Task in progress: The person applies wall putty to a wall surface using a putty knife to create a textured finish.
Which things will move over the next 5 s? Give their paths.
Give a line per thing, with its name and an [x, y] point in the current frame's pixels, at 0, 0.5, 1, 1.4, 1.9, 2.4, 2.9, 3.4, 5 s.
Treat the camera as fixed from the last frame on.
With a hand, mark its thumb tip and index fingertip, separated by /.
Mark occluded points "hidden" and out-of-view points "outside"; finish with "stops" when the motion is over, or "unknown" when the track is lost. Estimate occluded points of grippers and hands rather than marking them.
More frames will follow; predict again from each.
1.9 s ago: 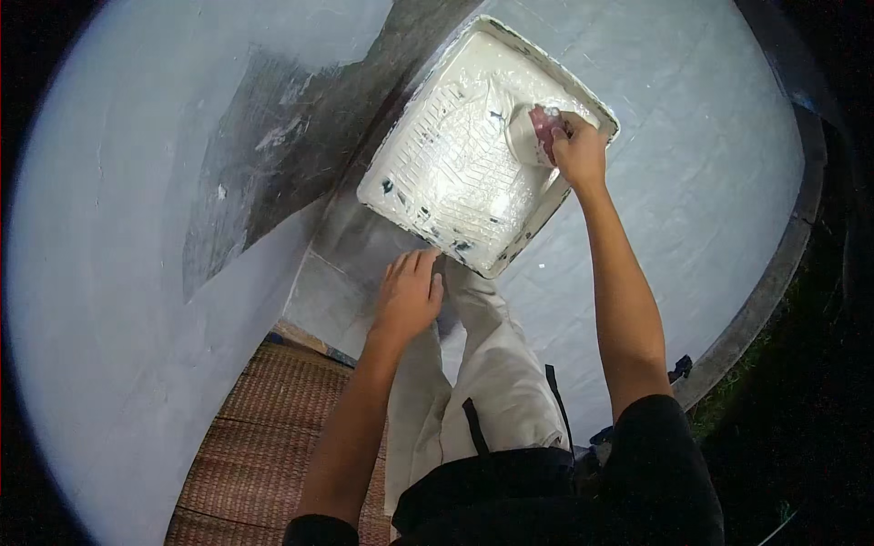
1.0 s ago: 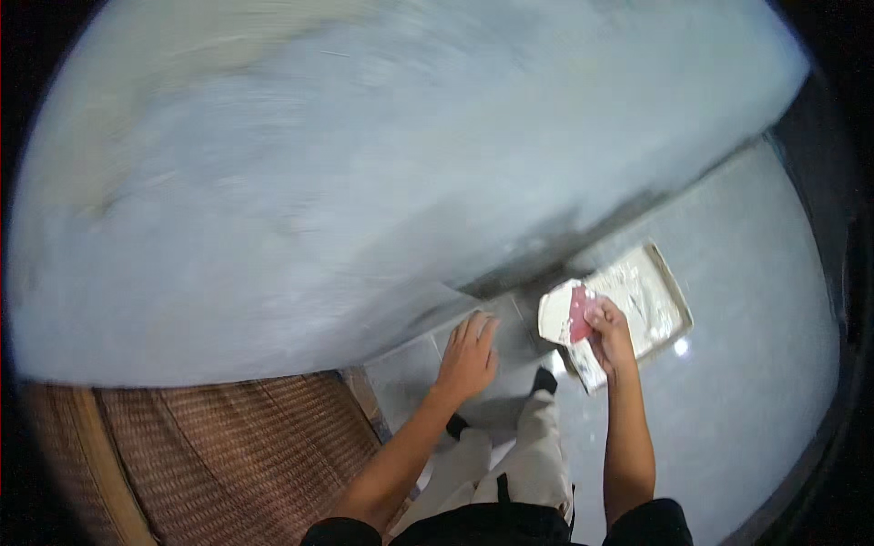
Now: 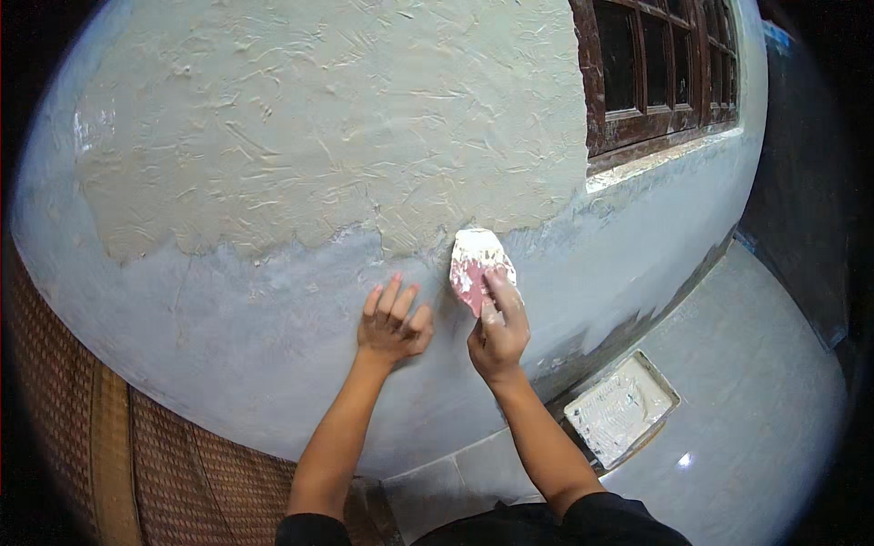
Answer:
red putty scraper: [479, 269] [462, 269] [473, 285] [494, 236] [476, 218] [508, 209] [523, 210] [493, 235] [531, 233]
left hand: [425, 313]/[426, 307] [425, 321]/[418, 311] [425, 310]/[417, 298] [448, 292]/[444, 283] [453, 298]/[448, 289] stops
right hand: [489, 302]/[486, 301] [453, 293]/[456, 300] [471, 319]/[475, 324] [522, 242]/[518, 218] [507, 205]/[498, 185] [536, 202]/[538, 179] [545, 209]/[551, 189] [522, 234]/[527, 215] [549, 234]/[554, 221]

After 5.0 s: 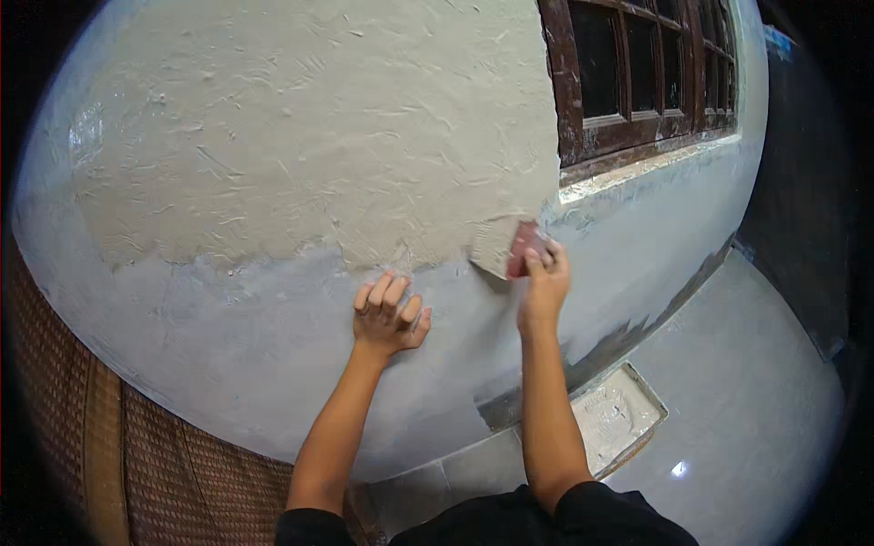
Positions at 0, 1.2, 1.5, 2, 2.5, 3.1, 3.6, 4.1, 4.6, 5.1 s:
red putty scraper: [508, 248] [545, 259] [547, 248] [551, 238] [546, 224] [518, 231] [557, 217] [546, 216] [595, 233] [610, 309]
left hand: [424, 312]/[417, 301] [421, 312]/[414, 301] [420, 313]/[412, 303] [420, 312]/[411, 302] [416, 314]/[409, 303] [416, 314]/[409, 304] [417, 315]/[408, 306] [414, 314]/[406, 305] [417, 313]/[410, 302] [521, 336]/[528, 320]
right hand: [526, 250]/[533, 236] [551, 264]/[560, 251] [558, 254]/[567, 244] [573, 237]/[579, 223] [567, 225]/[574, 210] [553, 230]/[560, 214] [570, 220]/[575, 206] [574, 212]/[577, 200] [610, 236]/[615, 227] [622, 315]/[626, 310]

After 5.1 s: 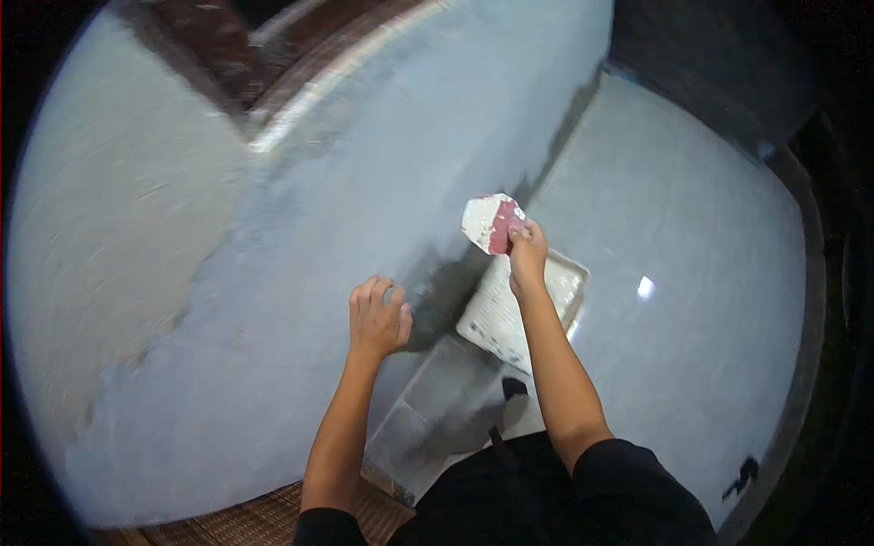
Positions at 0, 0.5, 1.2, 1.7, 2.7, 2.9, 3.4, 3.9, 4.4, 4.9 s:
red putty scraper: [493, 224] [527, 235] [495, 237] [495, 244] [478, 288] [460, 291] [373, 262] [283, 332] [221, 358] [233, 315]
left hand: [403, 308]/[400, 293] [419, 317]/[424, 302] [445, 328]/[449, 317] [426, 330]/[430, 320] [428, 342]/[430, 332] [412, 337]/[413, 326] [330, 334]/[327, 315] [254, 377]/[239, 362] [201, 362]/[190, 367] [214, 366]/[196, 369]
right hand: [510, 227]/[513, 218] [535, 239]/[537, 233] [505, 237]/[506, 229] [505, 238]/[505, 233] [486, 281]/[481, 280] [470, 284]/[462, 283] [386, 254]/[378, 244] [318, 354]/[316, 321] [254, 385]/[214, 379] [242, 350]/[219, 335]

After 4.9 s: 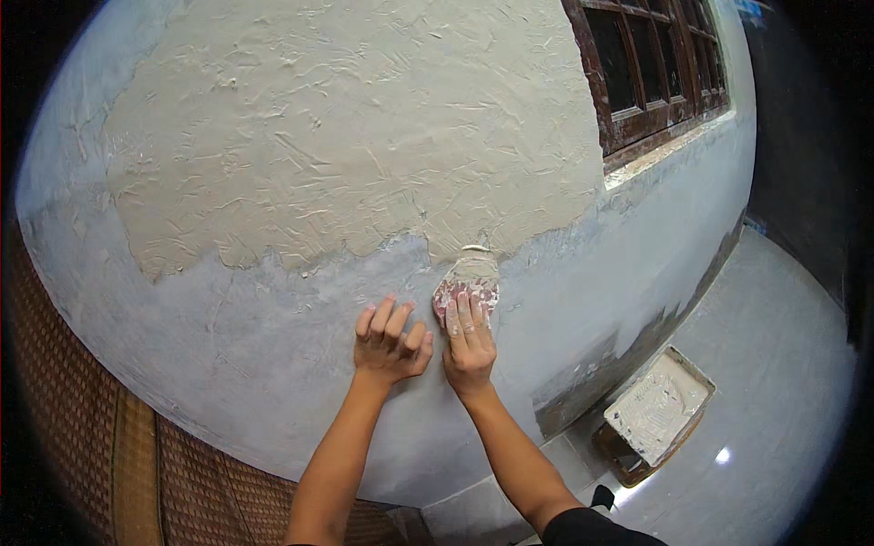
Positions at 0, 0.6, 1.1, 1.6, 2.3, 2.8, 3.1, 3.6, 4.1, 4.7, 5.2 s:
red putty scraper: [467, 289] [507, 287] [487, 253] [505, 225] [497, 246] [520, 232] [523, 234] [504, 231] [509, 239] [506, 276] [490, 285]
left hand: [425, 334]/[419, 324] [427, 325]/[422, 319] [446, 310]/[440, 305] [443, 309]/[440, 305] [444, 309]/[438, 303] [445, 309]/[438, 303] [445, 308]/[439, 302] [444, 308]/[437, 301] [441, 307]/[435, 301] [440, 310]/[431, 302] [434, 313]/[420, 307]
right hand: [455, 328]/[451, 301] [545, 307]/[535, 272] [520, 248]/[509, 204] [534, 222]/[524, 179] [534, 230]/[522, 195] [539, 230]/[538, 204] [541, 231]/[541, 206] [531, 226]/[526, 201] [537, 230]/[538, 206] [523, 297]/[528, 271] [506, 299]/[513, 287]

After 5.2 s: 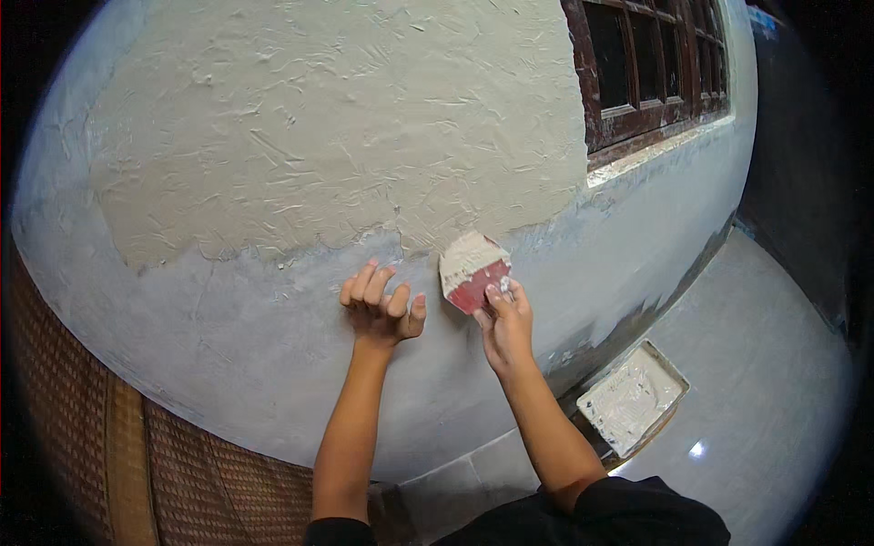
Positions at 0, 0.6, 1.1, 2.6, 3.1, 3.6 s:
red putty scraper: [474, 272] [460, 262] [500, 242] [475, 235] [497, 229] [502, 227]
right hand: [489, 286]/[496, 275] [490, 275]/[495, 258] [524, 246]/[527, 229] [511, 223]/[510, 207] [517, 222]/[520, 206] [519, 219]/[523, 205]

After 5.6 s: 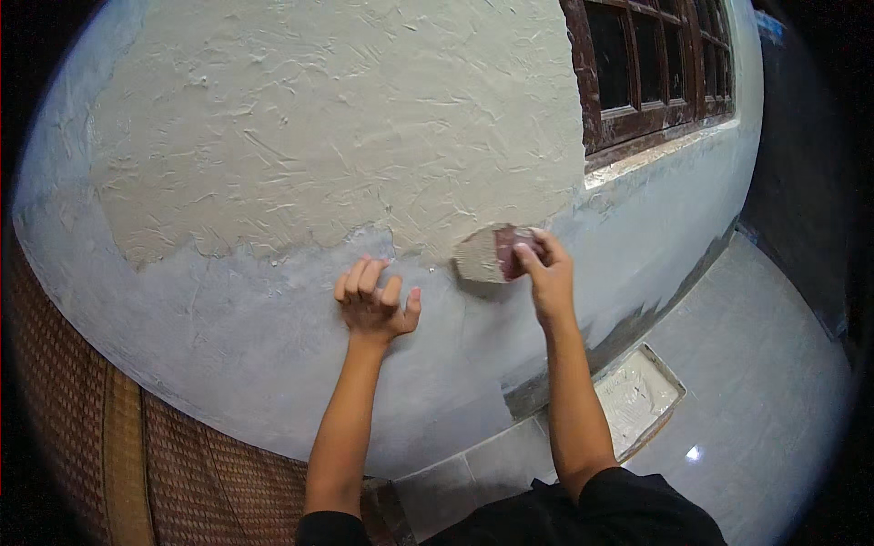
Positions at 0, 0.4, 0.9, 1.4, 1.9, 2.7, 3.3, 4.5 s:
red putty scraper: [494, 254] [502, 249] [542, 214] [585, 219] [616, 304] [639, 360] [628, 352] [570, 366]
left hand: [412, 287]/[399, 278] [414, 285]/[399, 276] [415, 286]/[400, 276] [414, 289]/[401, 279] [543, 346]/[550, 334] [565, 404]/[570, 387] [583, 412]/[585, 395] [517, 403]/[514, 383]
right hand: [520, 245]/[522, 231] [531, 244]/[532, 232] [557, 209]/[558, 197] [607, 216]/[609, 203] [633, 300]/[632, 294] [647, 358]/[649, 357] [633, 348]/[635, 350] [580, 357]/[575, 354]

